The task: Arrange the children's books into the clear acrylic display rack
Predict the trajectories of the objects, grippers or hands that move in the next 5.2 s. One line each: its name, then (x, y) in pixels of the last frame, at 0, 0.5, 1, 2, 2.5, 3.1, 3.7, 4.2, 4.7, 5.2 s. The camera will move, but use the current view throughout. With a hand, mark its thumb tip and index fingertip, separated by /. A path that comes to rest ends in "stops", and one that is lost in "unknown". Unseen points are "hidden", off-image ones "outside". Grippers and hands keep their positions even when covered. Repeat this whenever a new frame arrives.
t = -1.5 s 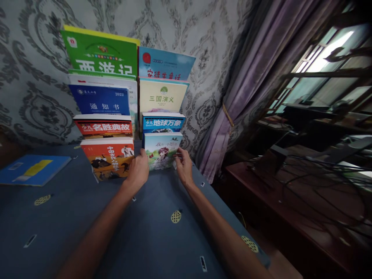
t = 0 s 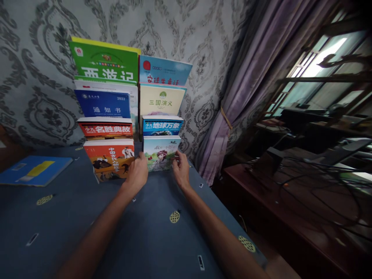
blue book with yellow heart: (37, 170) (37, 170) (37, 170) (25, 171) (28, 170) (24, 174) (51, 248) (54, 248) (58, 245) (62, 245)
left hand: (139, 163)/(142, 158) (143, 163)/(143, 160) (143, 170)/(144, 159) (74, 173)/(58, 165) (60, 171)/(56, 168) (49, 180)/(55, 172) (100, 248)/(112, 233) (51, 227)/(62, 210) (49, 226)/(62, 211) (61, 228)/(72, 212)
right hand: (175, 160)/(173, 150) (174, 159)/(173, 151) (175, 160)/(173, 154) (161, 178)/(162, 175) (161, 178)/(161, 175) (161, 179)/(158, 178) (158, 181)/(156, 180) (81, 243)/(70, 239) (56, 256)/(72, 218) (91, 237)/(100, 208)

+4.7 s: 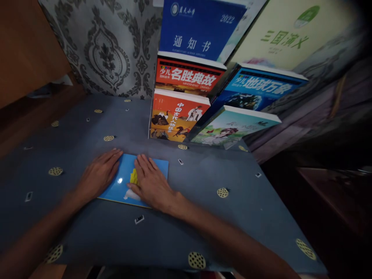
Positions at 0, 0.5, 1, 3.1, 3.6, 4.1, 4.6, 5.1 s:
blue book with yellow heart: (133, 180) (138, 182) (136, 183) (152, 220) (128, 182) (133, 183) (130, 182) (136, 180)
left hand: (119, 162)/(123, 153) (127, 166)/(131, 157) (120, 168)/(122, 156) unknown
right hand: (126, 185)/(132, 161) (148, 181)/(154, 161) (148, 180)/(153, 161) (175, 212)/(165, 189) (150, 199)/(150, 182) (148, 190)/(151, 173) (150, 177)/(146, 167) (138, 157)/(142, 144)

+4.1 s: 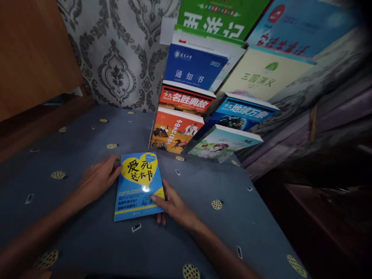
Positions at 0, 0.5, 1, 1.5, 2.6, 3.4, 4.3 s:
blue book with yellow heart: (139, 184) (139, 187) (139, 188) (139, 185) (140, 185) (146, 182) (150, 188)
left hand: (123, 166)/(122, 163) (134, 161)/(139, 158) (134, 162)/(139, 158) (133, 161)/(138, 157) (138, 173)/(141, 159) (152, 218)/(161, 208) (157, 204)/(160, 202)
right hand: (148, 196)/(150, 181) (150, 185)/(146, 175) (139, 165)/(143, 153) (143, 175)/(146, 160) (161, 227)/(152, 202) (168, 193)/(162, 178) (173, 199)/(166, 180)

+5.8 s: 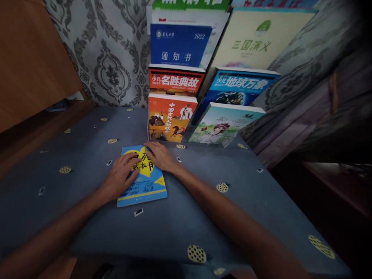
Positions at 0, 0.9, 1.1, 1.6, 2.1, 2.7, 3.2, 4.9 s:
left hand: (138, 168)/(142, 161) (156, 199)/(156, 177) (141, 202)/(143, 178) (150, 169)/(143, 168) (143, 153)/(140, 154) (141, 157)/(140, 153) (148, 156)/(146, 152) (141, 145)/(141, 143)
right hand: (146, 151)/(142, 145) (150, 153)/(147, 146) (151, 152)/(148, 145) (165, 171)/(162, 159) (134, 204)/(134, 169) (164, 170)/(162, 155) (173, 156)/(159, 157) (162, 175)/(156, 159)

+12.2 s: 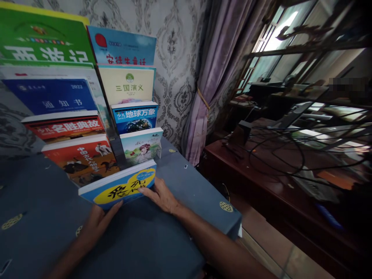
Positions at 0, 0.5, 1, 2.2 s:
blue book with yellow heart: (120, 188) (120, 185) (122, 181) (147, 157)
left hand: (121, 202)/(119, 201) (119, 205)/(112, 212) (122, 196)/(109, 208) (135, 170)/(132, 166)
right hand: (137, 190)/(134, 179) (138, 193)/(134, 181) (138, 189)/(137, 179) (153, 167)/(154, 161)

